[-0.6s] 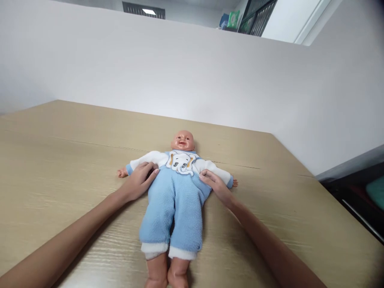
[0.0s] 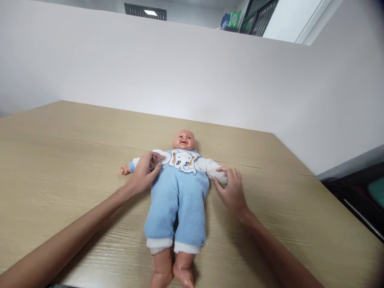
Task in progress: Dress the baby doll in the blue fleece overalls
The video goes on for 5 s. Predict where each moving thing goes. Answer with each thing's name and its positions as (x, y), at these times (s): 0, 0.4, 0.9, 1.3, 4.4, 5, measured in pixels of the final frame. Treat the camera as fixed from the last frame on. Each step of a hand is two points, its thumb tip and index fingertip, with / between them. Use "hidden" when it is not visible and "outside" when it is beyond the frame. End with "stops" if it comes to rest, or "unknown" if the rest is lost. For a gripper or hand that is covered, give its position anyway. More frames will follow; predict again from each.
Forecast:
blue fleece overalls: (179, 196) (180, 199) (175, 200) (170, 199) hidden hidden
left hand: (163, 163)/(162, 161) (212, 176)/(214, 162) (208, 166)/(207, 158) (191, 146)/(189, 141) unknown
right hand: (214, 177)/(217, 172) (223, 180)/(229, 172) (212, 187)/(214, 174) (196, 172)/(196, 174) (183, 183)/(181, 178) (206, 192)/(205, 193)

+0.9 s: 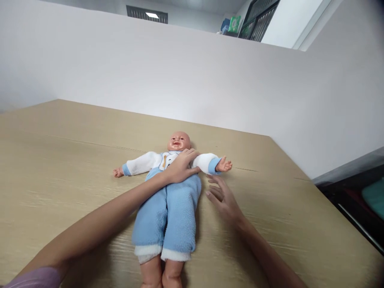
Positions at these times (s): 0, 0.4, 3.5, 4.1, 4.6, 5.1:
baby doll in white top: (173, 184) (169, 182) hidden hidden (164, 172) (176, 183)
blue fleece overalls: (168, 202) (163, 202) hidden hidden (152, 191) (168, 201)
left hand: (202, 168)/(202, 161) (185, 148)/(184, 143) unknown
right hand: (207, 190)/(209, 177) (191, 175)/(191, 176) (177, 185)/(175, 180) (200, 195)/(199, 196) (199, 197)/(198, 199) (219, 174)/(213, 170)

